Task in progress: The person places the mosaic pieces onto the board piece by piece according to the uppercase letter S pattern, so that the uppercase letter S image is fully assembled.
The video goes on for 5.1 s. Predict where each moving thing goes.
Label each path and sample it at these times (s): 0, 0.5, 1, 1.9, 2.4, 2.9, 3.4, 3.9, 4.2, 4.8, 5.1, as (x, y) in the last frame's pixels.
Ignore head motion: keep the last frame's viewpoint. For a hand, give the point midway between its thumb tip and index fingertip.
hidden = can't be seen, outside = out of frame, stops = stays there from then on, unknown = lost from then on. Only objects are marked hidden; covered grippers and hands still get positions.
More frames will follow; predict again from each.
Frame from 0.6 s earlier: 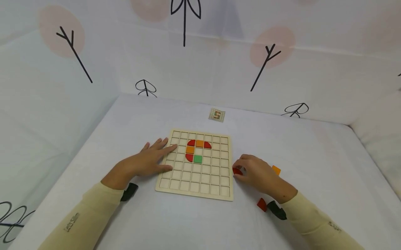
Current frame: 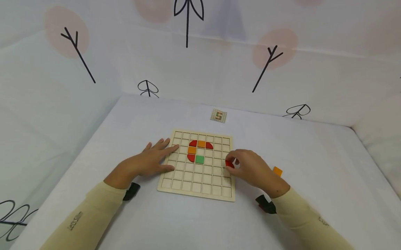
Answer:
red quarter-circle tile: (229, 163) (213, 157) (210, 158) stops
green square tile: (253, 167) (253, 167) (253, 167) hidden hidden (253, 167) (253, 168) (247, 167) (231, 164) (211, 167) (209, 169)
right hand: (233, 167) (215, 162) (212, 161) (225, 157) (251, 163) (257, 169) (257, 170) (252, 169) (236, 167) (213, 170) (213, 171)

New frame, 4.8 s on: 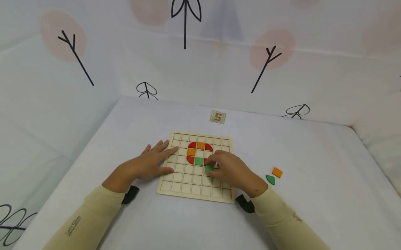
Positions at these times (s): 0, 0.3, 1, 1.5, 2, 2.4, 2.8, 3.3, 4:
right hand: (212, 172) (212, 173) (215, 174) (212, 174) (214, 172) (247, 169) (270, 174) (275, 182) (275, 183)

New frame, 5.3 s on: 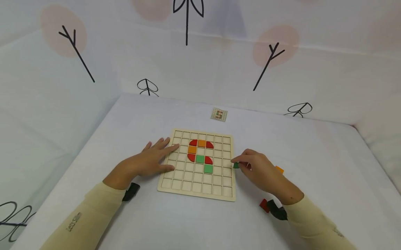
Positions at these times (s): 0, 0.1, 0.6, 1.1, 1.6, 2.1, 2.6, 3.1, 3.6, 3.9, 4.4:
green quarter-circle tile: (236, 165) (231, 166) (212, 171) (210, 177) (208, 179) stops
right hand: (242, 166) (237, 166) (218, 172) (215, 178) (214, 180) (213, 180) (213, 180) (213, 180) (230, 172) (257, 170) (282, 175)

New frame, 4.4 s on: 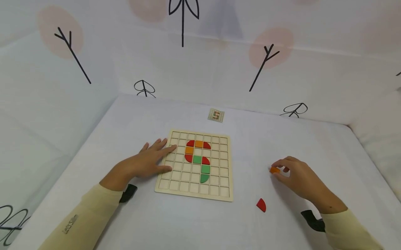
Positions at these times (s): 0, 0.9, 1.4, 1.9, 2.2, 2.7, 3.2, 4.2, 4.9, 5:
orange square tile: (275, 170) (271, 168) (242, 165) (213, 167) (201, 171) (196, 176) stops
right hand: (279, 174) (273, 171) (245, 168) (215, 170) (203, 173) (198, 180) (197, 180) (197, 181) (225, 169) (235, 171)

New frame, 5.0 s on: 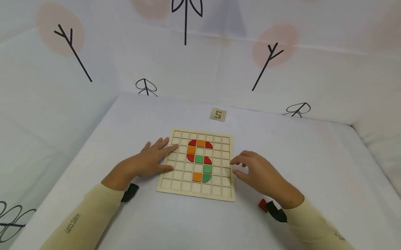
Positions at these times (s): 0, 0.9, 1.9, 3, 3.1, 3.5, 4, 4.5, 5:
red quarter-circle tile: (263, 205) (264, 205) (256, 198) (232, 176) (227, 173) (211, 163) (193, 158) (191, 166) (189, 173)
right hand: (238, 171) (270, 207) (261, 202) (238, 180) (233, 177) (215, 166) (196, 160) (194, 166) (193, 173)

